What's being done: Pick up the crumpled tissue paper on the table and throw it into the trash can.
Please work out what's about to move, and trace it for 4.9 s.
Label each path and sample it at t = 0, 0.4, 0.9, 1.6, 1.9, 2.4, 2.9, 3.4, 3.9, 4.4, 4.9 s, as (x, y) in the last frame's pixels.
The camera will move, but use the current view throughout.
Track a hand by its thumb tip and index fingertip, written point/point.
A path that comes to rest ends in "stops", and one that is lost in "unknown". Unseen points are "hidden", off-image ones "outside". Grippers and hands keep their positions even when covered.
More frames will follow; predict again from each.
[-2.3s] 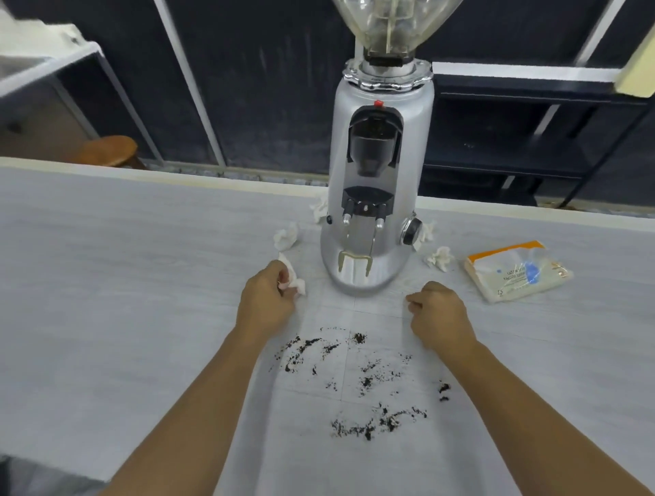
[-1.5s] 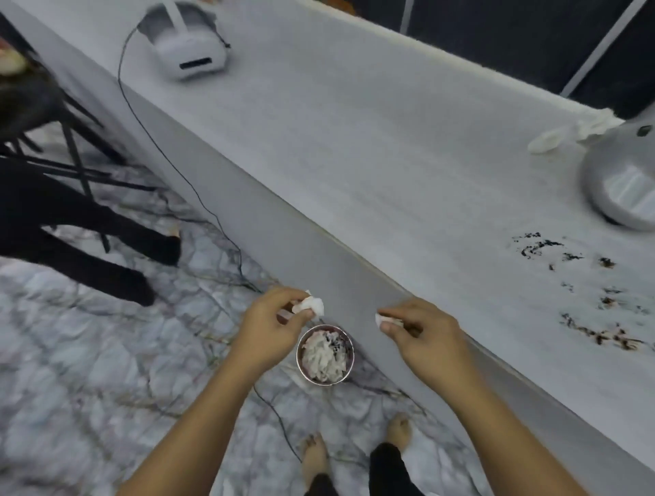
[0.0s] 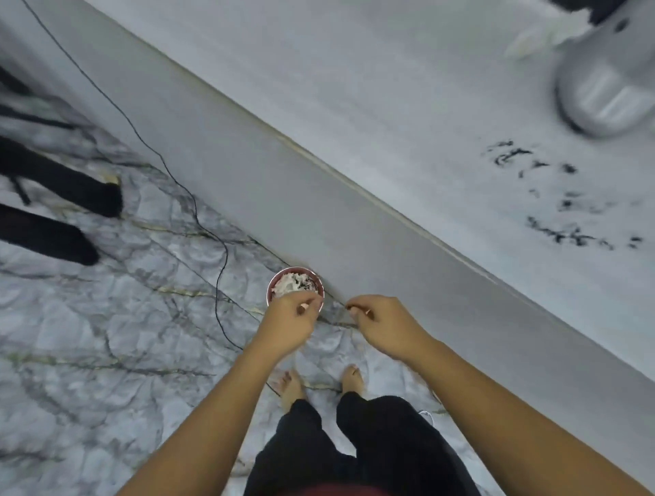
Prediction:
crumpled white tissue: (527, 43) (527, 43) (527, 43) (527, 43) (527, 54) (523, 66) (399, 161) (251, 289) (292, 301) hidden hidden
crumpled white tissue: outside outside outside outside outside (646, 163) (494, 190) (316, 292) (306, 301) hidden hidden
left hand: (318, 303)/(326, 303) (497, 214)/(518, 216) (602, 103)/(625, 102) (544, 51)/(562, 24) (527, 56)/(530, 54) (531, 73)/(539, 58) (412, 164)/(415, 159) (265, 292)/(264, 287) (293, 304)/(291, 299) (285, 310)/(276, 295) (344, 282)/(353, 269)
right hand: (355, 310)/(346, 313) (549, 242)/(531, 233) outside outside outside (651, 172)/(649, 172) (501, 199)/(496, 187) (323, 301)/(315, 290) (309, 303)/(308, 303) (316, 309)/(312, 302) (387, 292)/(379, 278)

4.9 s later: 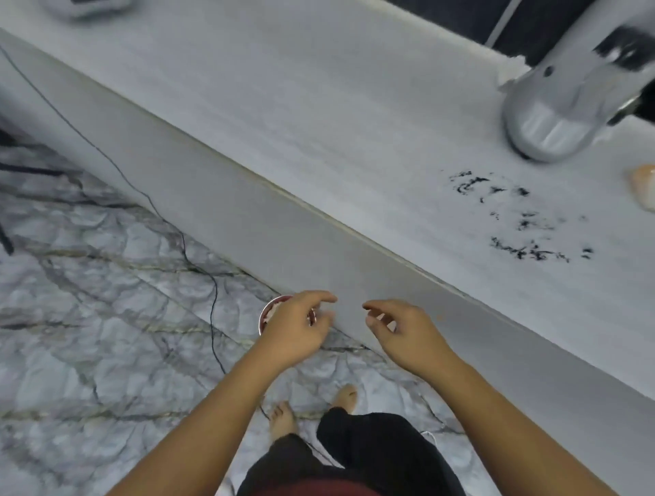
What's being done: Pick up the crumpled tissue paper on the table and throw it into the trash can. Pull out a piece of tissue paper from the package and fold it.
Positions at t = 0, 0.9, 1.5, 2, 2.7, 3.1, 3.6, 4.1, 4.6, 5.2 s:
crumpled white tissue: (512, 70) (512, 70) (509, 79) (473, 104) (281, 269) (253, 336) (286, 327) hidden hidden hidden
crumpled white tissue: (606, 132) (606, 132) (600, 145) (582, 178) (374, 268) (302, 329) (300, 329) hidden hidden hidden
left hand: (330, 311)/(337, 298) (507, 121)/(520, 117) (510, 81)/(511, 87) (474, 112)/(483, 89) (277, 271)/(281, 262) (247, 346)/(254, 332) (285, 337)/(283, 324) (278, 345)/(273, 334) (359, 326)/(373, 322) (635, 233)/outside
right hand: (370, 317)/(361, 305) (627, 158)/(643, 135) (603, 147)/(597, 142) (597, 191)/(594, 189) (387, 275)/(382, 266) (312, 334)/(306, 329) (308, 329)/(307, 331) (306, 332)/(301, 332) (424, 329)/(404, 329) outside

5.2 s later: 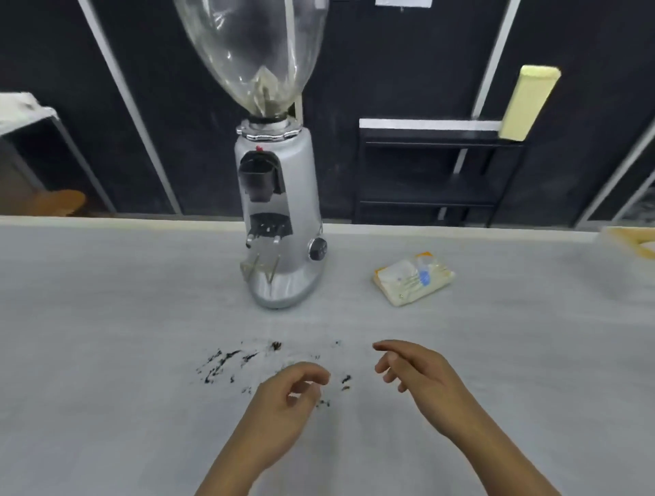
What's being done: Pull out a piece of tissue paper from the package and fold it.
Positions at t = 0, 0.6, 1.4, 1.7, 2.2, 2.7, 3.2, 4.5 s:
orange-edged plastic tissue package: (412, 279) (410, 281) (420, 282) (427, 304) (417, 301) (425, 280) (393, 283) (393, 283)
smooth white tissue sheet: hidden hidden (422, 248) (421, 258) (427, 240) (436, 222) (440, 214) (429, 273)
left hand: (316, 384)/(330, 379) (392, 280)/(379, 263) (404, 266)/(399, 243) (389, 246)/(395, 247) (402, 256)/(407, 240) (405, 230)/(413, 215) (410, 225)/(409, 200) (394, 259)/(401, 236)
right hand: (392, 354)/(373, 348) (433, 270)/(436, 252) (453, 239)/(447, 240) (455, 231)/(455, 245) (466, 226)/(456, 238) (482, 199)/(469, 209) (488, 197)/(479, 206) (450, 230)/(445, 232)

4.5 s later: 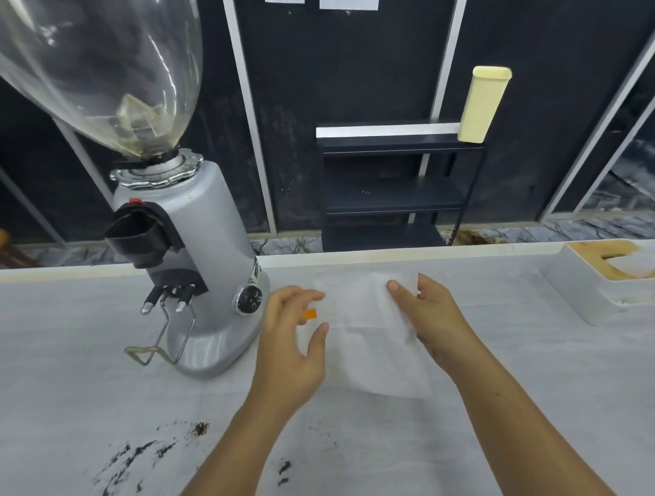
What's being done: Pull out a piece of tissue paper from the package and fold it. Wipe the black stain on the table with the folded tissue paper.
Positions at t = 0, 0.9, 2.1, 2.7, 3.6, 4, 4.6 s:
smooth white tissue sheet: (370, 332) (404, 433) (414, 469) (385, 446) outside outside outside
left hand: (323, 324)/(327, 296) (359, 416)/(365, 420) (393, 403)/(398, 411) (345, 467)/(355, 470) outside outside outside
right hand: (391, 278)/(387, 278) (431, 392)/(447, 344) (454, 475)/(449, 468) (427, 456)/(418, 460) outside outside outside

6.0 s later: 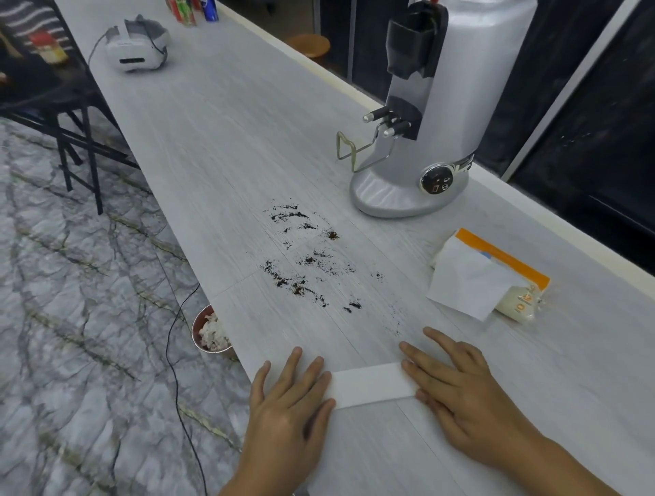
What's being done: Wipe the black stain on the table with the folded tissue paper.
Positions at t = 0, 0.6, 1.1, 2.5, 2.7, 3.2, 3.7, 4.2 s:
smooth white tissue sheet: (370, 385) (369, 385) (367, 383) (291, 268) (279, 250) (283, 241) (369, 327) (389, 346)
left hand: (331, 401)/(330, 376) (329, 401)/(334, 385) (325, 400)/(322, 376) (258, 285)/(260, 279) (246, 266)/(249, 260) (250, 260)/(256, 256) (334, 345)/(336, 341) (366, 372)/(356, 357)
right hand: (421, 390)/(404, 360) (420, 391)/(400, 361) (419, 383)/(404, 357) (329, 259)/(322, 249) (315, 242)/(309, 233) (320, 238)/(313, 229) (409, 327)/(401, 308) (425, 340)/(417, 315)

